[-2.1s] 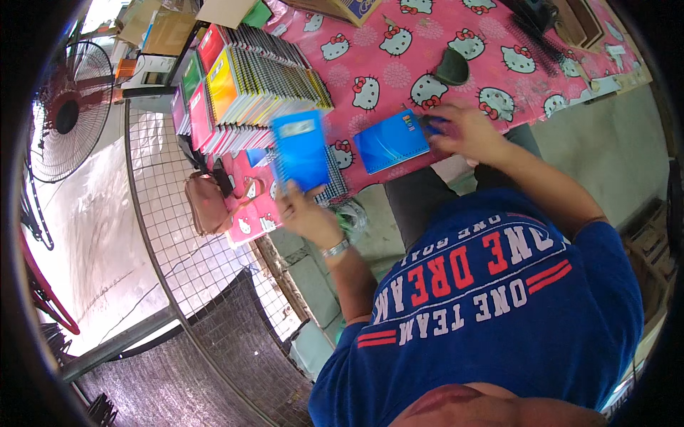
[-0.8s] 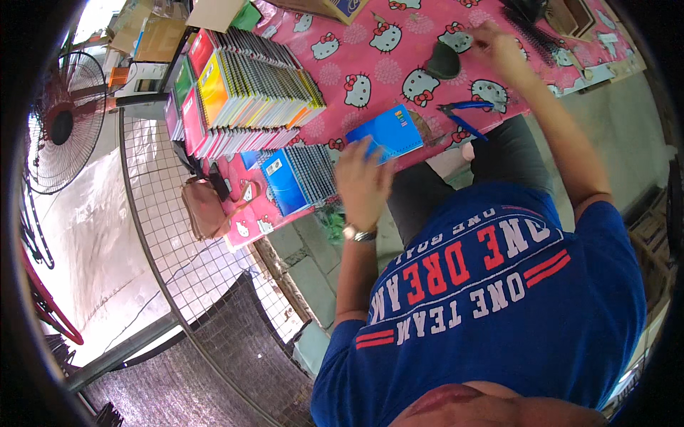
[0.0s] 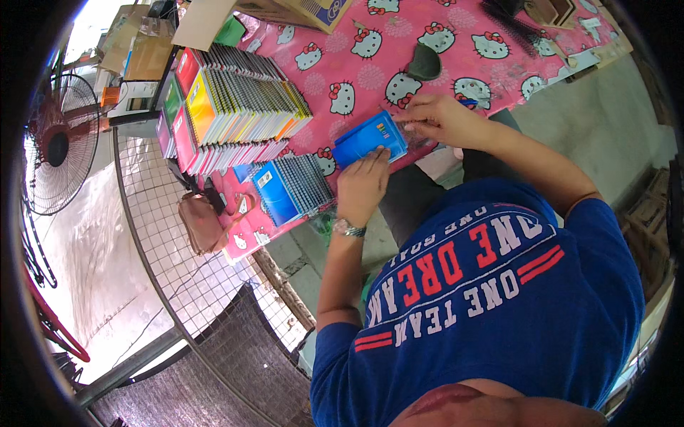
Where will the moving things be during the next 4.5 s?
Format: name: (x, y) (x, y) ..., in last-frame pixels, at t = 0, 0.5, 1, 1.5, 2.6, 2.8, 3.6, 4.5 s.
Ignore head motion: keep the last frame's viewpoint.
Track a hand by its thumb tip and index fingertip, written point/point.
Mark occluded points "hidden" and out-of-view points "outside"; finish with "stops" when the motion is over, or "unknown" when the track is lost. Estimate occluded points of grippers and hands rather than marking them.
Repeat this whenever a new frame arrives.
dark green rubber pad: (424, 62) (424, 62) (424, 62) (424, 62) (409, 115) (399, 115) (378, 115) (375, 116)
black spiral coil: (411, 126) (407, 127) (409, 132) (411, 134) (425, 140) (419, 139) (392, 134) (378, 138)
left hand: (383, 166)/(384, 151) (374, 142)/(369, 133) (382, 141)/(376, 130) (385, 145)/(381, 129) (392, 151)/(377, 139) (386, 152)/(370, 140) (367, 147)/(352, 141) (370, 146)/(354, 138)
right hand: (413, 130)/(398, 118) (399, 126)/(382, 119) (404, 133)/(387, 125) (408, 140)/(402, 125) (422, 124)/(393, 124) (415, 121)/(386, 124) (387, 131)/(367, 125) (387, 135)/(372, 130)

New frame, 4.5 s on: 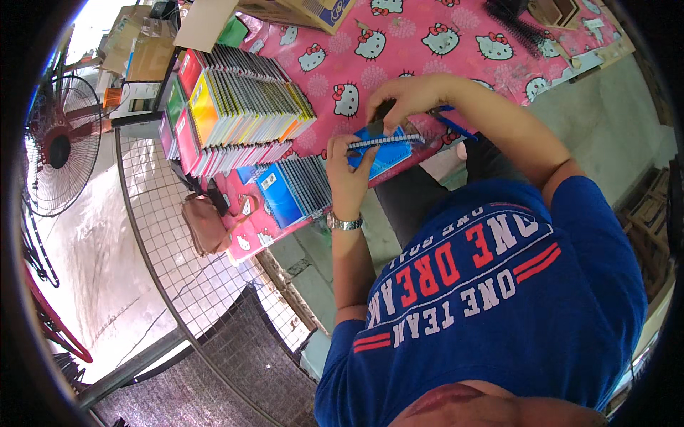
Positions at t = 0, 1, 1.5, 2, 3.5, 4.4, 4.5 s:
blue spiral notebook: (376, 148) (360, 126) (353, 123) (262, 218) (278, 196) stops
blue spiral notebook: (389, 156) (389, 156) (389, 156) (389, 156) (372, 148) stops
blue-handled cutting pliers: (451, 121) (369, 161) (364, 164) (454, 114) (458, 121) stops
dark green rubber pad: (381, 117) (423, 69) stops
black spiral coil: (383, 140) (351, 117) (344, 121) (267, 212) hidden hidden hidden
left hand: (374, 148)/(358, 139) (340, 152)/(332, 144) (343, 158)/(335, 145) (235, 211)/(237, 198) (387, 172)/(387, 156) (377, 147)/(370, 137) (377, 146)/(370, 137)
right hand: (392, 136)/(376, 131) (378, 174)/(361, 146) (369, 179)/(361, 157) (455, 122)/(447, 99) (421, 113)/(408, 100) (405, 134)/(393, 124) (406, 135)/(393, 124)

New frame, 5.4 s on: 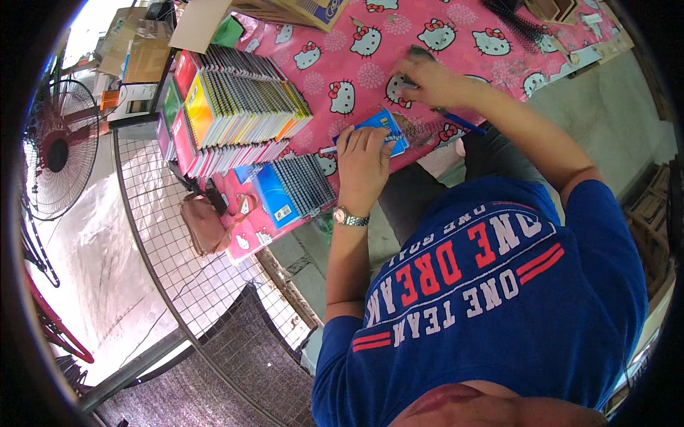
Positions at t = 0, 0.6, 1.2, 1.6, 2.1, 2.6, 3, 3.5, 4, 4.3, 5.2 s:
blue spiral notebook: (366, 143) (366, 149) (365, 146) (365, 148) (366, 144) (358, 123) (357, 124) (353, 125) (266, 199) (272, 197) (272, 198)
blue spiral notebook: hidden hidden hidden (381, 150) (381, 150) (381, 150) (381, 150) (381, 150) (381, 150) (381, 150) (365, 142)
blue-handled cutting pliers: (457, 120) (457, 120) (457, 120) (457, 120) (457, 120) (451, 123) (358, 164) (360, 171) (431, 112) (443, 109) (443, 109)
dark green rubber pad: (416, 64) (393, 124) (380, 118) (372, 114) (380, 103) (416, 61) stops
black spiral coil: (415, 136) (413, 142) (394, 137) (373, 138) (367, 135) (347, 111) (347, 115) (343, 123) hidden hidden hidden
left hand: (391, 146)/(383, 132) (391, 151)/(373, 139) (377, 146)/(357, 136) (357, 148)/(344, 137) (355, 146)/(342, 138) (339, 148)/(336, 142) (340, 149)/(332, 140) (340, 156)/(337, 146) (261, 223)/(253, 220) (270, 222)/(261, 220) (386, 163)/(385, 145)
right hand: (412, 95)/(400, 78) (406, 134)/(386, 130) (395, 130)/(373, 126) (380, 133)/(357, 128) (393, 112)/(374, 102) (459, 134)/(446, 106) (384, 172)/(363, 146) (369, 179)/(362, 167) (450, 112)/(440, 93) (495, 28)/(496, 15) (458, 40)/(455, 29)

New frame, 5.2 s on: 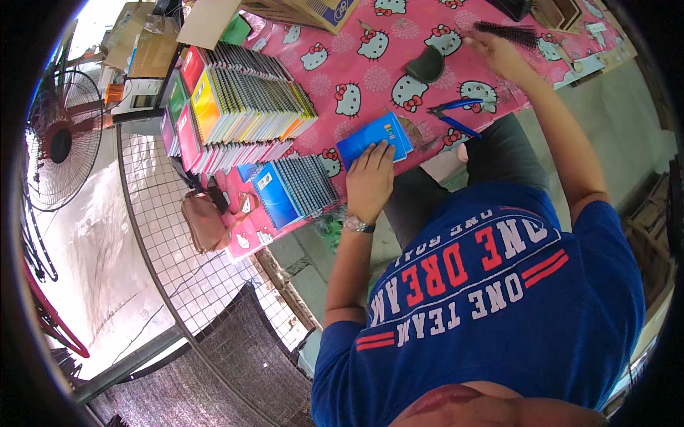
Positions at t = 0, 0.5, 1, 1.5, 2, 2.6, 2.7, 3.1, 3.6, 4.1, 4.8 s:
dark green rubber pad: (424, 65) (424, 65) (424, 65) (424, 65) (424, 65) (421, 67) (422, 68) (400, 117) (397, 119) (386, 121) (376, 124)
black spiral coil: hidden hidden (406, 115) (403, 125) (406, 127) (410, 130) (409, 135) (422, 142) (414, 132) (398, 132) (385, 135)
left hand: (391, 165)/(391, 147) (376, 135)/(370, 121) (374, 132)/(368, 123) (375, 133)/(370, 123) (379, 134)/(373, 127) (384, 143)/(376, 131) (381, 143)/(370, 133) (394, 151)/(375, 140) (368, 149)/(354, 139) (367, 145)/(354, 138) (367, 144)/(353, 134)
right hand: (468, 46)/(465, 34) (395, 149)/(387, 119) (396, 116)/(379, 106) (399, 129)/(382, 121) (399, 131)/(389, 122) (407, 86)/(409, 68) (418, 74)/(421, 52) (413, 127)/(393, 125) (407, 128)/(380, 122) (402, 124)/(377, 120) (391, 128)/(366, 125)

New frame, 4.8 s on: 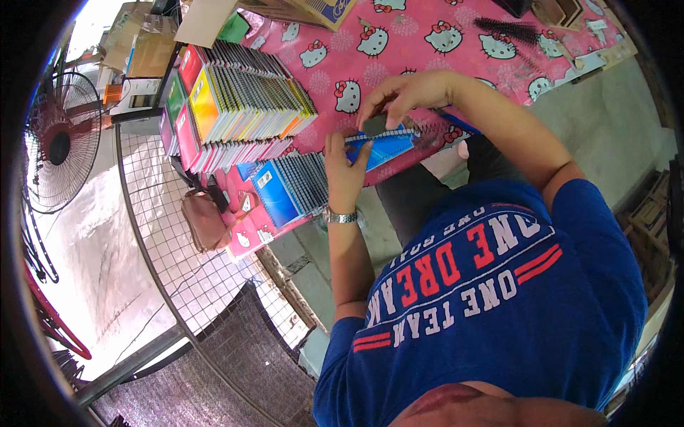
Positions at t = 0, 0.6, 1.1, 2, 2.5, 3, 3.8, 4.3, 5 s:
blue spiral notebook: (376, 144) (374, 142) (372, 119) (348, 120) (273, 203) (274, 194) stops
blue spiral notebook: (393, 141) (393, 141) (393, 141) (393, 141) (393, 141) (393, 141) (379, 139) (371, 141) (367, 142)
blue-handled cutting pliers: (454, 120) (454, 120) (447, 127) (386, 157) (465, 108) stops
dark green rubber pad: (375, 123) (398, 82) (425, 70) stops
black spiral coil: (385, 133) (375, 130) (363, 111) (342, 120) hidden hidden hidden hidden hidden
left hand: (367, 143)/(352, 133) (365, 141)/(350, 134) (350, 144)/(343, 137) (325, 159)/(317, 148) (258, 173)/(262, 165) (281, 197)/(265, 183) (398, 160)/(395, 145) (381, 159)/(383, 146) (385, 138)/(380, 130)
right hand: (390, 127)/(365, 124) (410, 102)/(392, 84) (449, 144)/(439, 112) (398, 171)/(383, 148) (461, 92)/(454, 75) (499, 36)/(491, 22) (471, 54)/(458, 39) (412, 132)/(396, 121) (409, 129)/(399, 124)

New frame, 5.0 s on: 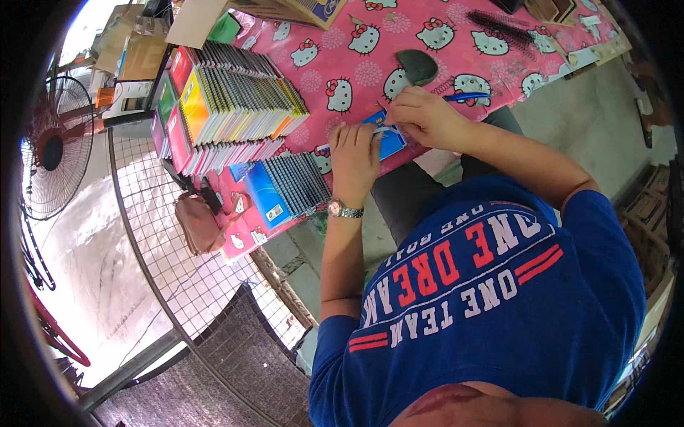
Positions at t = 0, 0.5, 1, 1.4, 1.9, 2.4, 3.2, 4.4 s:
blue spiral notebook: (359, 141) (364, 140) (361, 143) (368, 148) (368, 145) (367, 144) (367, 126) (357, 124)
blue-handled cutting pliers: (462, 99) (462, 99) (462, 99) (462, 99) (462, 99) (462, 99) (462, 99) (377, 173)
dark green rubber pad: (417, 67) (417, 67) (414, 74) (402, 119) (393, 122) (381, 111) (410, 61) (410, 61)
black spiral coil: (406, 127) (412, 130) (410, 139) (415, 141) (403, 137) (378, 135) (357, 121) (346, 122)
left hand: (377, 136)/(372, 128) (390, 138)/(385, 122) (389, 147)/(381, 134) (391, 150)/(376, 136) (392, 146)/(372, 132) (367, 143)/(348, 135) (345, 144)/(337, 139) (337, 158)/(330, 147)
right hand: (401, 127)/(391, 122) (412, 135)/(402, 118) (425, 82)/(409, 70) (410, 133)/(387, 125) (408, 129)/(386, 121) (390, 127)/(369, 120) (433, 97)/(427, 65) (361, 165)/(356, 158)

